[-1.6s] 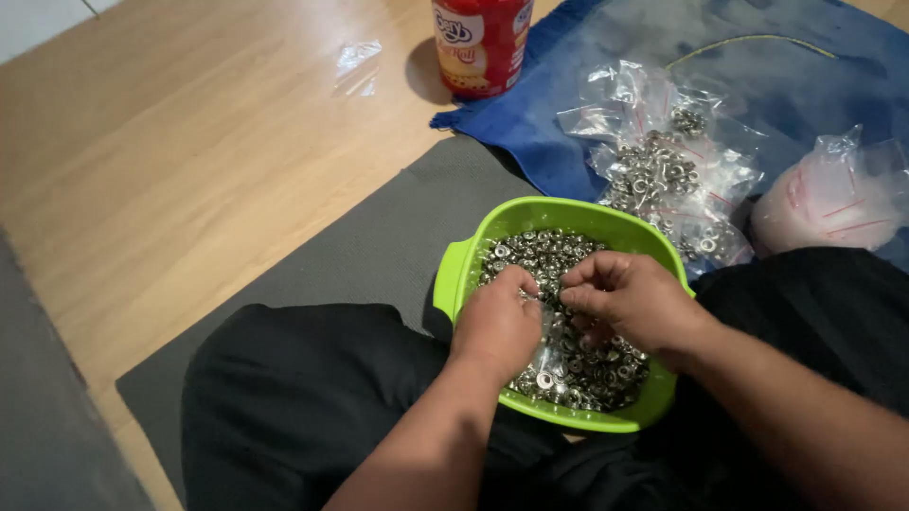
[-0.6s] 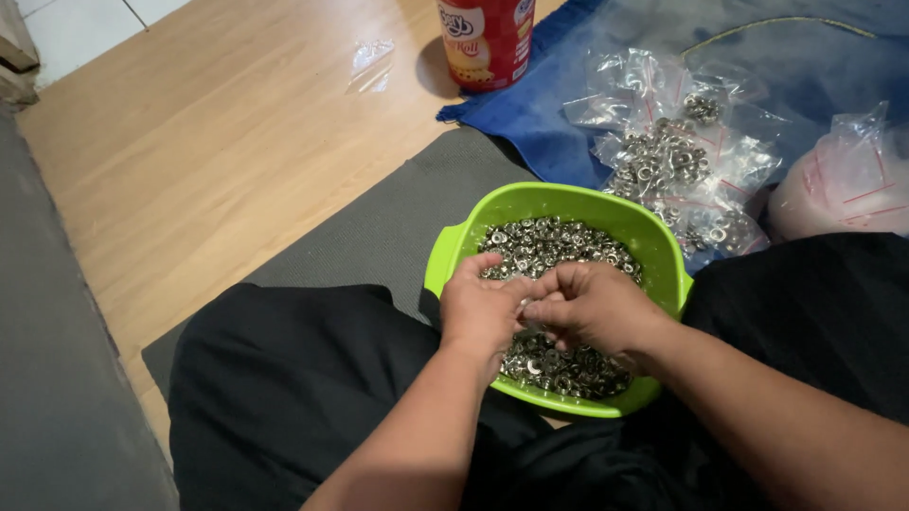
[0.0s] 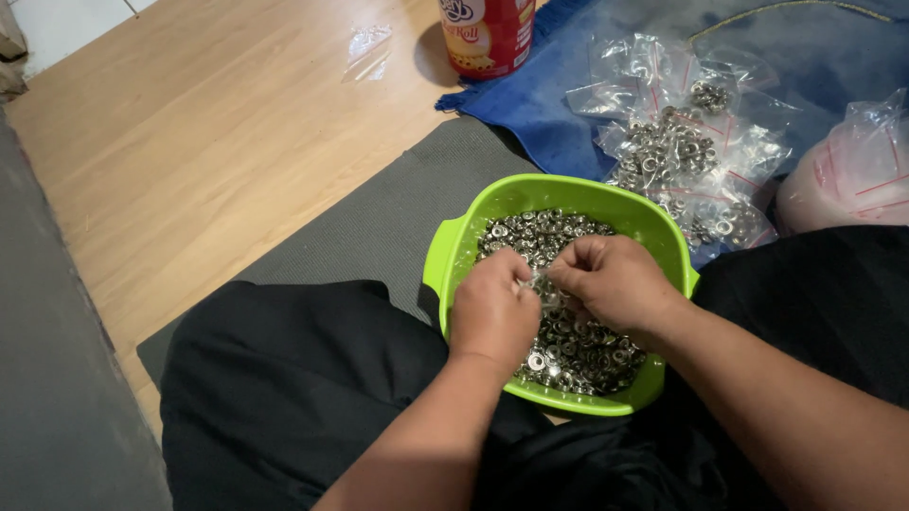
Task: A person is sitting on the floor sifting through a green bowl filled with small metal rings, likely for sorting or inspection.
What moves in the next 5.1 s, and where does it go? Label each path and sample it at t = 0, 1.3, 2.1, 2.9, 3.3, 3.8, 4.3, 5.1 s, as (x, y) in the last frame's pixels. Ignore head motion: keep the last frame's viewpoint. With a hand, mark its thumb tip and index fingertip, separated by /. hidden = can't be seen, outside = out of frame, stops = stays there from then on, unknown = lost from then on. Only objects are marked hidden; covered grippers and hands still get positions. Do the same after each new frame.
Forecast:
small clear zip bag: (541, 288) (542, 306) (530, 278) (519, 272) (524, 274) stops
left hand: (519, 288)/(527, 280) (544, 316)/(538, 256) (504, 299)/(513, 298) (530, 284)/(517, 255) (533, 291)/(520, 265) (534, 291)/(525, 269) stops
right hand: (552, 273)/(556, 283) (533, 283)/(535, 279) (534, 264)/(536, 264) (592, 270)/(565, 237) (557, 301)/(545, 291) (559, 253)/(551, 252) (575, 262)/(564, 255) (562, 250)/(563, 252)

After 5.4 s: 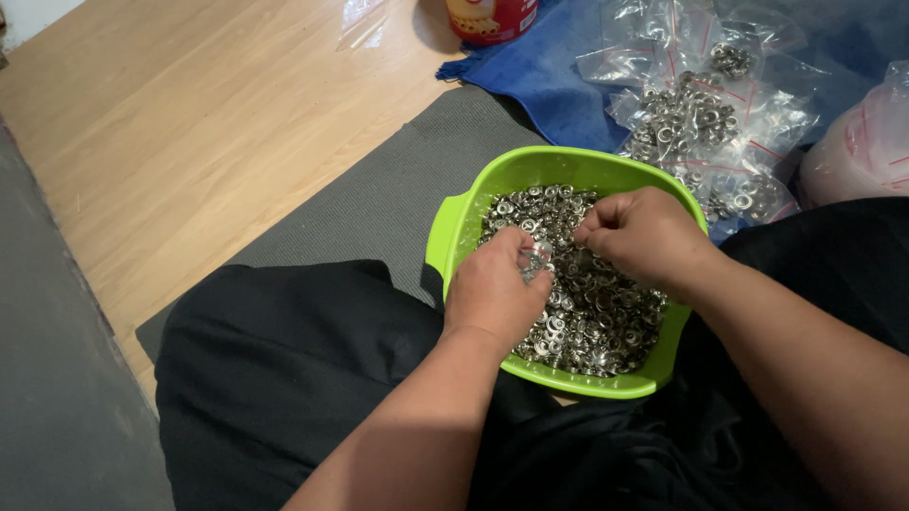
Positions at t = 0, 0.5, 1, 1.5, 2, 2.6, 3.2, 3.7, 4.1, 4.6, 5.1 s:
small clear zip bag: (535, 260) (532, 264) (535, 261) (536, 262) (537, 262) (536, 263) (518, 246) (520, 248) stops
left hand: (543, 278)/(533, 255) (539, 283)/(533, 256) (544, 280)/(535, 253) (542, 278)/(535, 253) (544, 279)/(534, 254) (544, 278)/(534, 253) (526, 253)/(513, 233) (529, 256)/(518, 236) (531, 257)/(519, 240) stops
right hand: (592, 241)/(581, 242) (544, 261)/(540, 251) (569, 216)/(562, 215) (586, 269)/(561, 263) (567, 243)/(568, 235) (584, 243)/(571, 231) (538, 320)/(542, 308) (541, 308)/(556, 293) (537, 306)/(550, 298) (560, 287)/(575, 286) (560, 297)/(568, 286)

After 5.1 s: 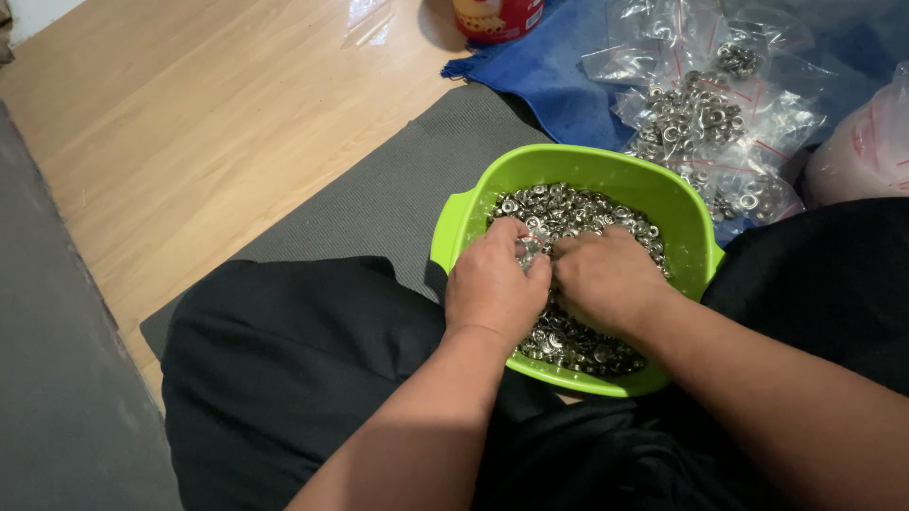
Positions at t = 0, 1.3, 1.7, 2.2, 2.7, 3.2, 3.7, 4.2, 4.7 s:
left hand: (539, 259)/(525, 240) (528, 244)/(519, 226) (533, 251)/(520, 230) (536, 256)/(525, 236) (537, 258)/(527, 242) (539, 262)/(529, 242) stops
right hand: (563, 297)/(572, 285) (558, 293)/(539, 275) (543, 310)/(548, 307) (588, 236)/(574, 225) (581, 235)/(572, 221) (622, 242)/(593, 227) (585, 268)/(566, 259) (617, 273)/(598, 249) (588, 284)/(563, 276)

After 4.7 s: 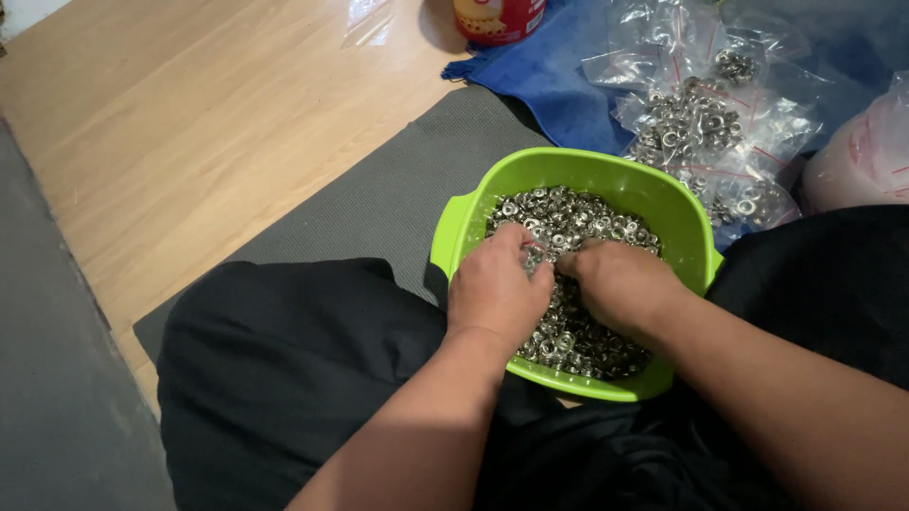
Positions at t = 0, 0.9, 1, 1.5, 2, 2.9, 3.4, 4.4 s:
right hand: (587, 285)/(562, 277) (616, 241)/(601, 228) (614, 240)/(605, 228) (621, 318)/(611, 304) (623, 322)/(620, 321) (609, 211)/(605, 205) (589, 253)/(584, 245) (607, 240)/(604, 230)

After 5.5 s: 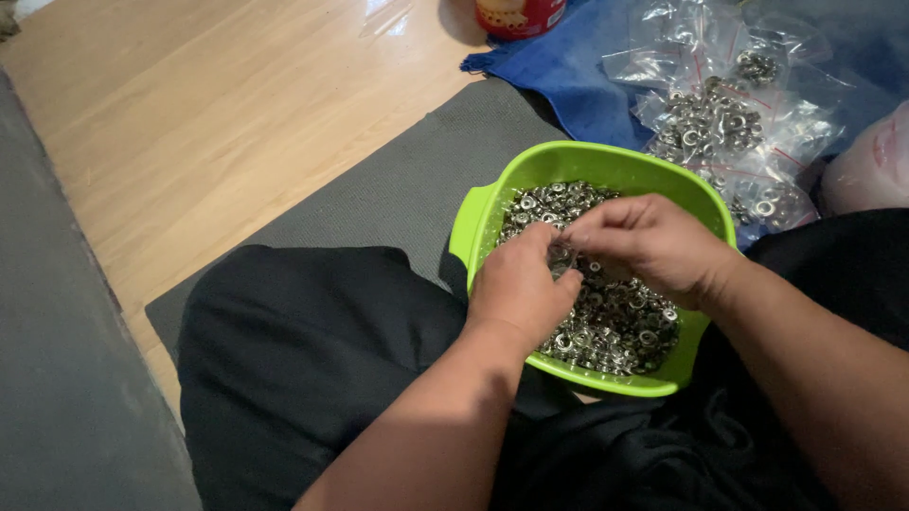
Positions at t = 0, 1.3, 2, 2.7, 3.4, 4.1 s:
right hand: (574, 240)/(566, 242) (625, 224)/(614, 220) (609, 282)/(604, 278) (603, 296)/(610, 289) (579, 252)/(569, 245) (592, 281)/(581, 267)

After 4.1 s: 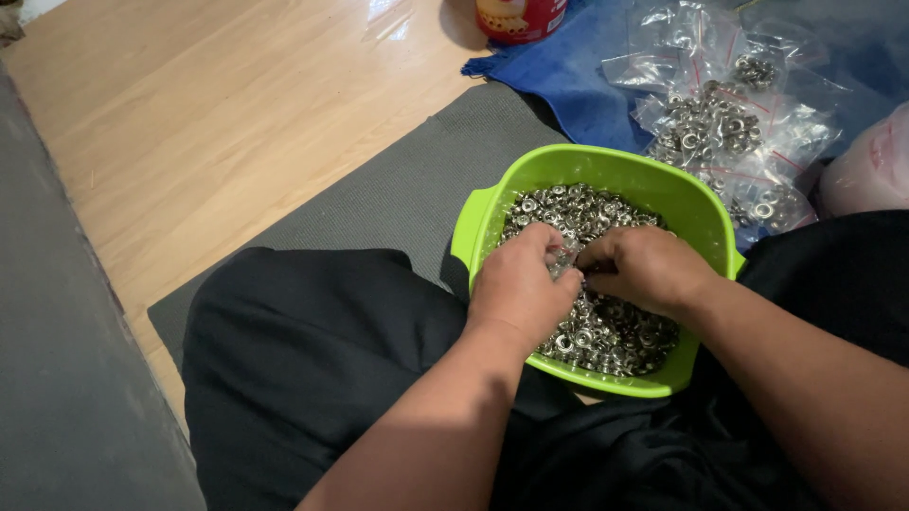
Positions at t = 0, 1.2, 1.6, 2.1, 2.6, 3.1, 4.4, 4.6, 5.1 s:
small clear zip bag: (561, 260) (557, 255) (561, 255) (557, 263) (552, 246) stops
left hand: (567, 272)/(560, 247) (569, 270)/(558, 247) (567, 271)/(560, 246) (569, 279)/(561, 255) (563, 258)/(552, 237) stops
right hand: (589, 283)/(579, 269) (611, 265)/(616, 254) (592, 272)/(582, 265) (561, 262)/(554, 252) (569, 308)/(549, 263) (598, 270)/(579, 268) (560, 277)/(558, 261) (566, 288)/(563, 282) (571, 246)/(573, 247)

